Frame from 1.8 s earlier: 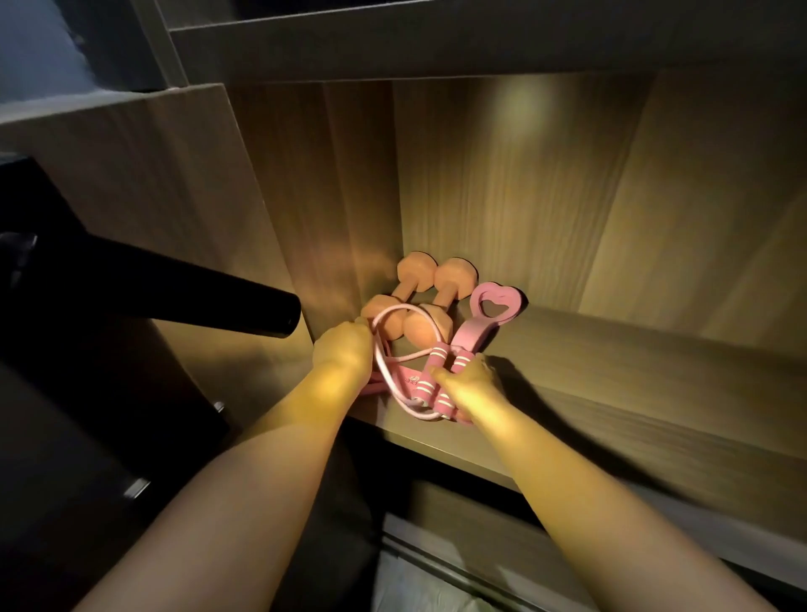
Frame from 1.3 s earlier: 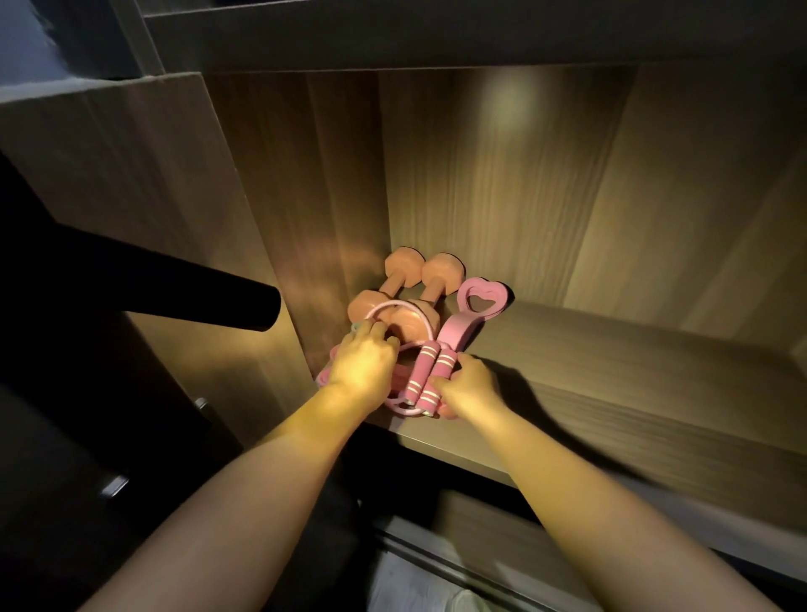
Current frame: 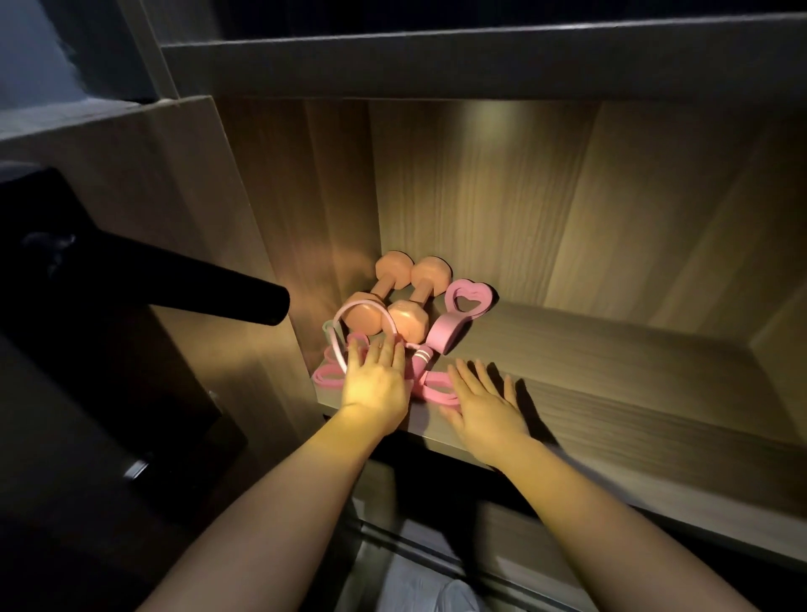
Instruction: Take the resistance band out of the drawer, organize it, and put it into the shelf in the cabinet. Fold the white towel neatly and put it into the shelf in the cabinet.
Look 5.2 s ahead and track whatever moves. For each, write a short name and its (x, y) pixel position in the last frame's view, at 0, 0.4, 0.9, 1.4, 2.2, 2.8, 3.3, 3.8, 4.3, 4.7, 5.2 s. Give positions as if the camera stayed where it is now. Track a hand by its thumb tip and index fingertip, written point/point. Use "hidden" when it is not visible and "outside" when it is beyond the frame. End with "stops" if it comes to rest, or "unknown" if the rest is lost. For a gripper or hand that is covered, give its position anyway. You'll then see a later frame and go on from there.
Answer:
left hand: (409, 368)/(400, 331) (454, 480)/(440, 437) (542, 460)/(514, 388) outside unknown
right hand: (443, 398)/(450, 359) (501, 490)/(506, 430) (581, 474)/(579, 395) outside unknown

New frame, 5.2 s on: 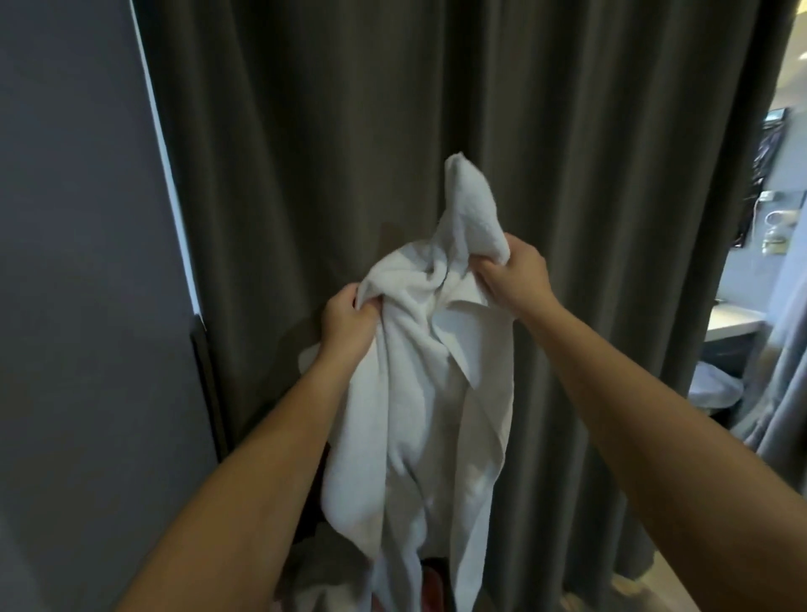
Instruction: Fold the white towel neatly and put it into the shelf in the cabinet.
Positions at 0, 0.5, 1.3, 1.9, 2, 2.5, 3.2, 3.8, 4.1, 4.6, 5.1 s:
white towel: (422, 379) (390, 387) (277, 561) outside outside hidden hidden hidden hidden hidden hidden
left hand: (373, 300)/(380, 302) (339, 206)/(355, 209) (191, 410)/(198, 402) outside/(166, 602) outside unknown
right hand: (478, 256)/(477, 251) (426, 230)/(424, 226) (319, 431)/(325, 436) (286, 548)/(273, 515) (254, 594)/(237, 574) unknown

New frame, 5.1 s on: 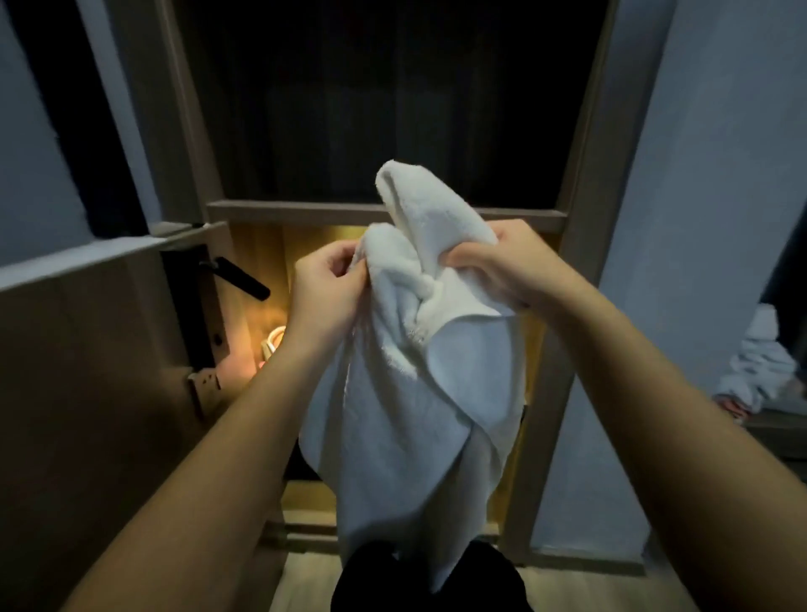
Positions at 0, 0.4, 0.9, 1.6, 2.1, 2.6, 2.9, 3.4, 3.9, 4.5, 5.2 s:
white towel: (416, 379) (431, 479) (439, 577) (438, 591) (438, 578) (444, 586) (444, 588) (440, 588) (432, 576) (439, 573) (444, 577)
left hand: (373, 254)/(382, 246) (396, 327)/(402, 350) (447, 487)/(436, 460) (394, 490)/(401, 494) (366, 474)/(367, 473) (451, 543)/(437, 547) (442, 529)/(412, 552) (460, 515)/(466, 473) (407, 502)/(412, 515) (443, 544)/(454, 497) (449, 539)/(430, 528)
right hand: (438, 262)/(451, 270) (465, 341)/(479, 354) (470, 455)/(467, 465) (475, 489)/(467, 497) (473, 512)/(470, 511) (496, 524)/(488, 522) (521, 514)/(510, 521) (465, 507)/(458, 524) (515, 551)/(504, 552) (492, 470)/(489, 434) (525, 533)/(519, 526)

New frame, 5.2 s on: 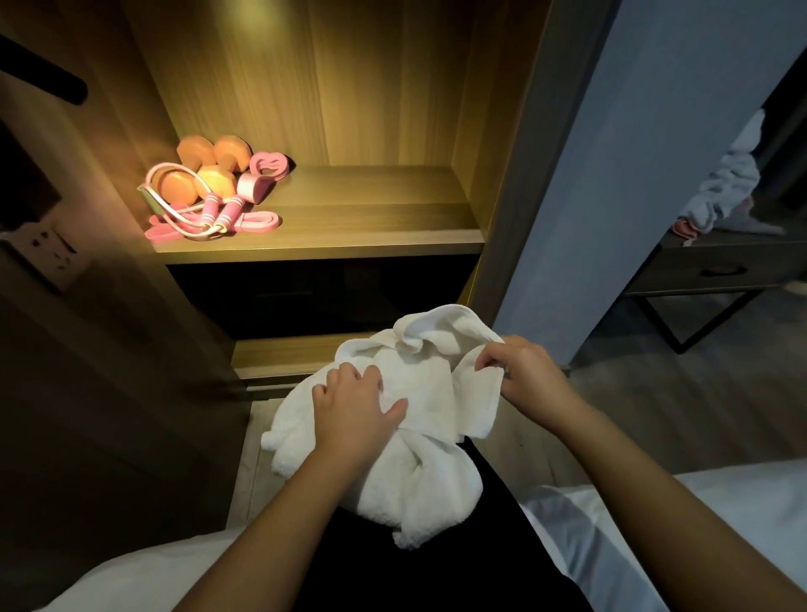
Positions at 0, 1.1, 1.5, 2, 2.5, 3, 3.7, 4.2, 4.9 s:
white towel: (397, 427) (375, 256) (393, 270) (423, 263) (400, 227) (417, 249) (377, 231) (365, 246) (379, 264)
left hand: (401, 392)/(380, 384) (329, 45)/(348, 43) (359, 60)/(378, 52) (366, 157)/(376, 163) outside (280, 142)/(282, 142) outside/(380, 14) (275, 71)/(262, 113) (343, 89)/(353, 107)
right hand: (481, 377)/(475, 371) (439, 151)/(423, 161) (382, 169)/(375, 180) (430, 101)/(413, 114) (420, 57)/(398, 70) (484, 40)/(467, 33) (398, 66)/(385, 78) (435, 70)/(423, 74) (380, 106)/(368, 110)

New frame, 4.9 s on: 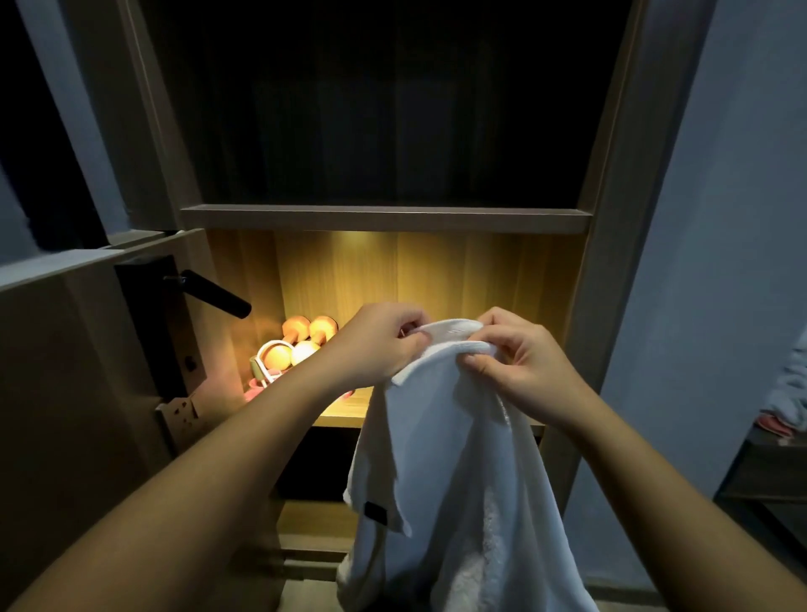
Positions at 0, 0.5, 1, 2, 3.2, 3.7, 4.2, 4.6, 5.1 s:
white towel: (451, 473) (438, 470) (429, 483) (433, 491) (440, 495) (438, 496) (463, 416) (476, 380) (463, 327)
left hand: (430, 332)/(436, 344) (369, 320)/(377, 341) (366, 374)/(369, 385) (423, 388)/(419, 375) (445, 377)/(432, 365) (443, 376)/(447, 386) (449, 363)/(442, 365) (408, 289)/(406, 304) (404, 78)/(393, 123)
right hand: (458, 351)/(449, 353) (455, 366)/(447, 368) (454, 359)/(445, 359) (449, 354)/(443, 355) (449, 375)/(451, 380) (450, 370)/(445, 371) (485, 225)/(482, 227) (592, 183)/(589, 197) (706, 50)/(689, 75)

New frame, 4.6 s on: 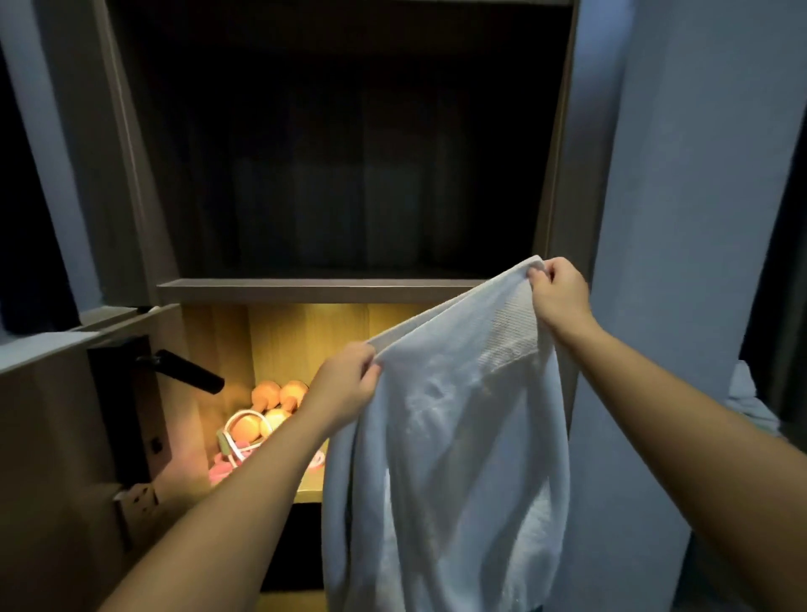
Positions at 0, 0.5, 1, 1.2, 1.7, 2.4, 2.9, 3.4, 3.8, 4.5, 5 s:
white towel: (448, 448) (432, 403) outside outside outside outside outside outside outside outside outside
left hand: (381, 360)/(379, 375) (374, 204)/(366, 235) (399, 471)/(403, 488) (404, 538)/(399, 568) outside outside outside outside outside outside outside
right hand: (536, 266)/(534, 277) (606, 177)/(596, 194) (528, 416)/(523, 428) (505, 495)/(502, 504) outside (581, 578)/(567, 583) outside outside outside outside outside

